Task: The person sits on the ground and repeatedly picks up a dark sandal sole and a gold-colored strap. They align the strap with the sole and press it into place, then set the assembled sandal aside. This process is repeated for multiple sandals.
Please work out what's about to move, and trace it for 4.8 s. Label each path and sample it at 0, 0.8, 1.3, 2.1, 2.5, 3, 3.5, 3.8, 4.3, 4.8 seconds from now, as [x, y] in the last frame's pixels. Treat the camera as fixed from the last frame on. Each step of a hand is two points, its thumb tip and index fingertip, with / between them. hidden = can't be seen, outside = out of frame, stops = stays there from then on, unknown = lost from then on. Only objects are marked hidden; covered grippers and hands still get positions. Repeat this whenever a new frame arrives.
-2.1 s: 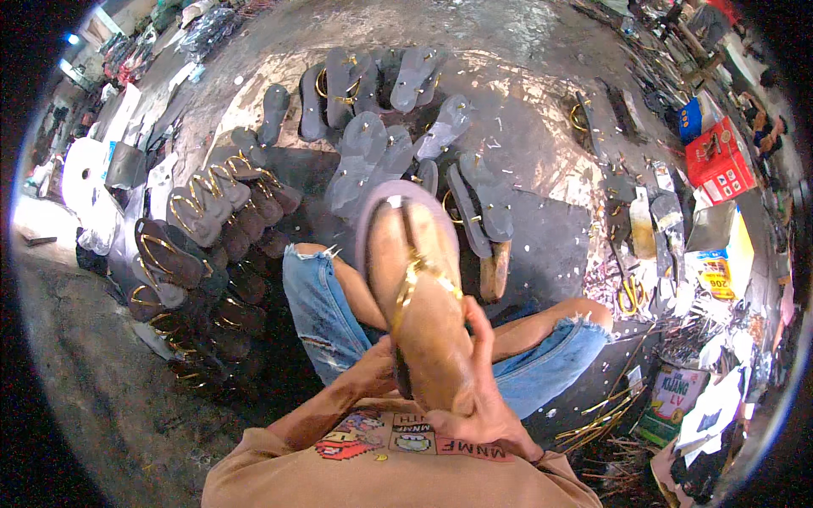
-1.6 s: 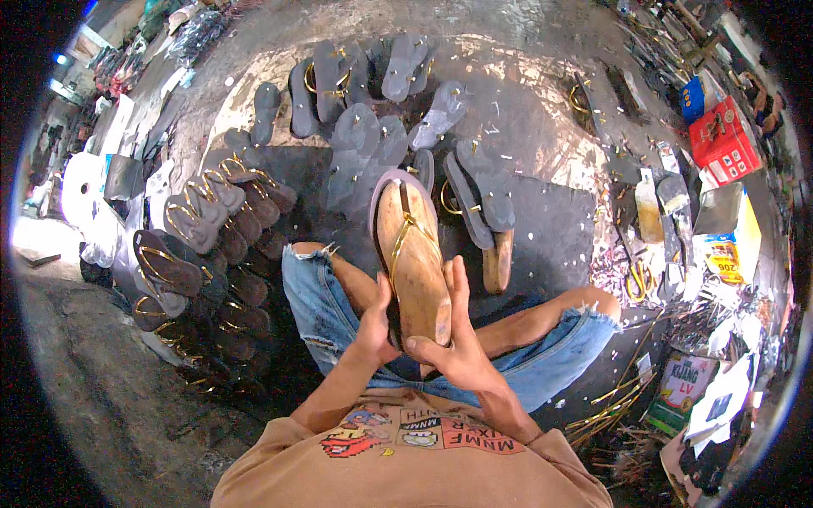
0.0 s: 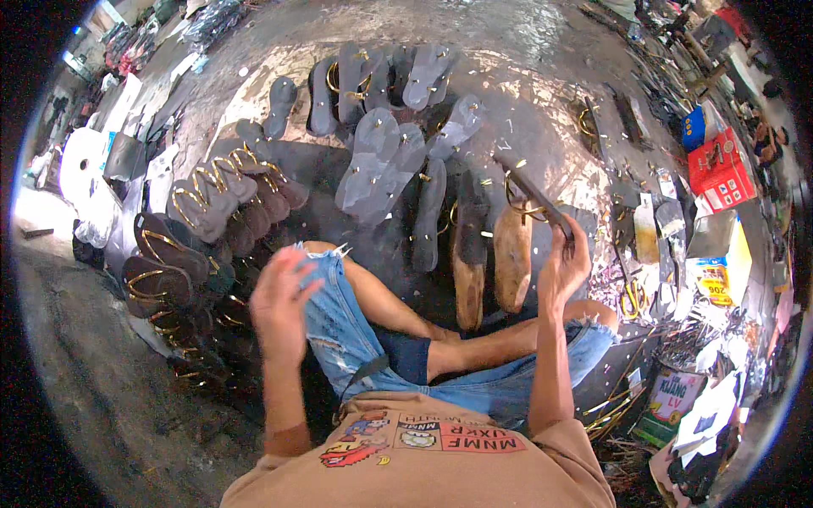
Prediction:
dark sandal with gold strap: [533, 193] [420, 251] [443, 296] [436, 327] [388, 233] [374, 227] [397, 252] [402, 267] [442, 333] [477, 276]
wooden shoe last: [512, 258] [504, 233] [555, 234] [555, 234] [524, 244] [436, 290] [430, 271] [408, 286] [408, 351] [452, 297]
left hand: [270, 276]/[278, 252] [402, 259]/[387, 223] [411, 306]/[420, 286] [408, 331]/[427, 294] [356, 185]/[355, 153] [369, 189]/[366, 151] [399, 210]/[403, 180] [387, 273]/[415, 267] [372, 339]/[423, 344] [464, 323]/[439, 278]
right hand: [563, 229]/[568, 215] [505, 272]/[535, 239] [490, 297]/[509, 248] [463, 324]/[470, 294] [520, 262]/[537, 240] [462, 355]/[467, 292] [439, 339]/[460, 283] [416, 345]/[432, 294] [462, 376]/[453, 395] [462, 340]/[457, 323]

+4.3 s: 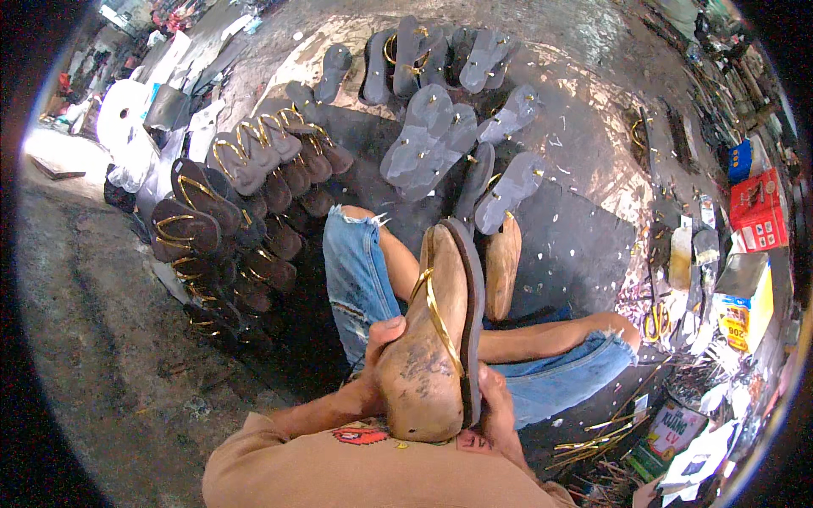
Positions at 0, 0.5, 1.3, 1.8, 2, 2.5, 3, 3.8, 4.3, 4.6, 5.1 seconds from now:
dark sandal with gold strap: [467, 324] [509, 270] [468, 304] [501, 235] [502, 199] [478, 235] [235, 168] [174, 207] stops
dark sandal with gold strap: [508, 192] [508, 192] [508, 192] [508, 192] [508, 192] [508, 192] [508, 192] [465, 208] [518, 322] [514, 321] [496, 335]
wooden shoe last: [429, 337] [483, 288] [508, 318] [502, 262] [486, 259] [584, 244] stops
left hand: [395, 319]/[444, 332] [490, 317]/[472, 268] [441, 341]/[450, 355] [448, 278]/[465, 260] [433, 252]/[447, 234] [445, 273]/[430, 226] [252, 244]/[249, 235] [447, 222]/[432, 173] [495, 336]/[522, 322] [489, 346]/[515, 326] [473, 341]/[487, 320]
right hand: [477, 371]/[464, 388] [484, 335]/[481, 317] [502, 401]/[490, 352] [458, 336]/[533, 268] [446, 336]/[515, 275] [562, 256]/[583, 237] [479, 226]/[500, 202] [526, 278]/[534, 268] [516, 342]/[530, 312] [519, 346]/[529, 312] [493, 347]/[515, 300]

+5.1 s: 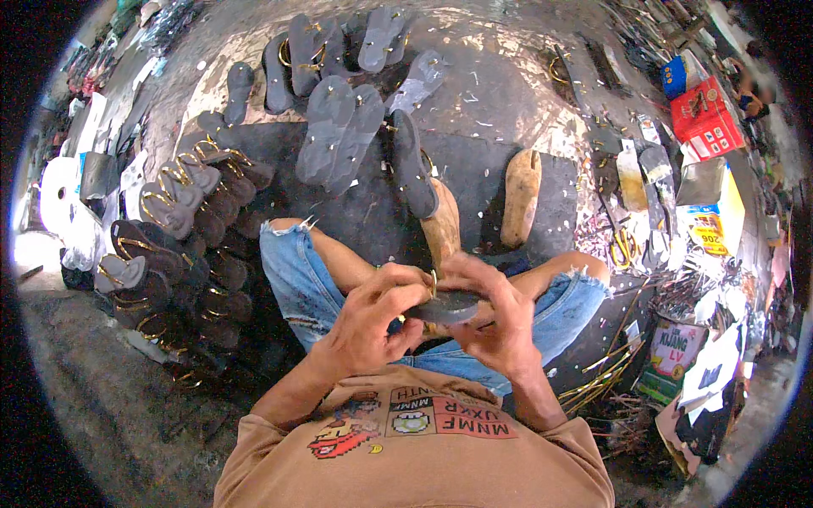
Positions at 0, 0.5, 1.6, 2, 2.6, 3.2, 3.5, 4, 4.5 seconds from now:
dark sandal with gold strap: [438, 309] [344, 207] [333, 222] [365, 235] [407, 307] [422, 233] [413, 242] [576, 214] [417, 268]
wooden shoe last: [441, 225] [441, 225] [371, 250] [379, 260] [387, 335] [414, 269] [449, 260] [592, 267] [465, 284]
left hand: [424, 320]/[427, 295] [338, 214]/[345, 157] [331, 180]/[331, 152] [362, 242]/[384, 237] [348, 322]/[401, 318] [419, 278]/[401, 237] [398, 281]/[396, 292] [426, 303]/[426, 310] [413, 338]/[429, 349]
right hand: [447, 320]/[451, 266] [468, 235]/[490, 203] [420, 304]/[429, 253] [400, 305]/[411, 260] [455, 346]/[450, 362] [434, 314]/[456, 275] [446, 352]/[450, 270] [553, 340]/[572, 291] [480, 393]/[474, 300]

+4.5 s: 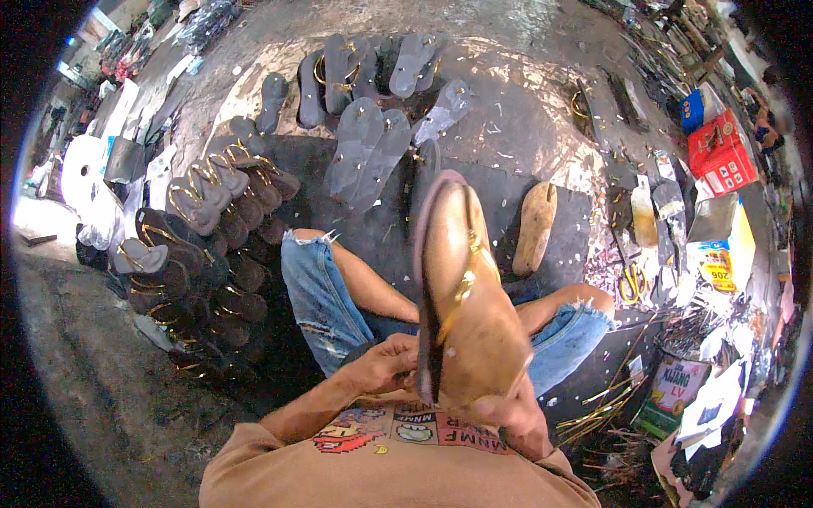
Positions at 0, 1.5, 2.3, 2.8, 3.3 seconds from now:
dark sandal with gold strap: [429, 286] [454, 286] [269, 252] [261, 232] [261, 232]
dark sandal with gold strap: [426, 165] [426, 165] [448, 185] [388, 231] [468, 300]
wooden shoe last: [473, 305] [491, 226] stops
left hand: [420, 353]/[434, 365] [435, 347]/[434, 317] [290, 287]/[282, 291] [385, 243]/[382, 211] [444, 313]/[457, 282]
right hand: [476, 408]/[481, 322] [450, 264]/[489, 185] [466, 230]/[471, 209] [440, 314]/[439, 282] [473, 323]/[481, 279]

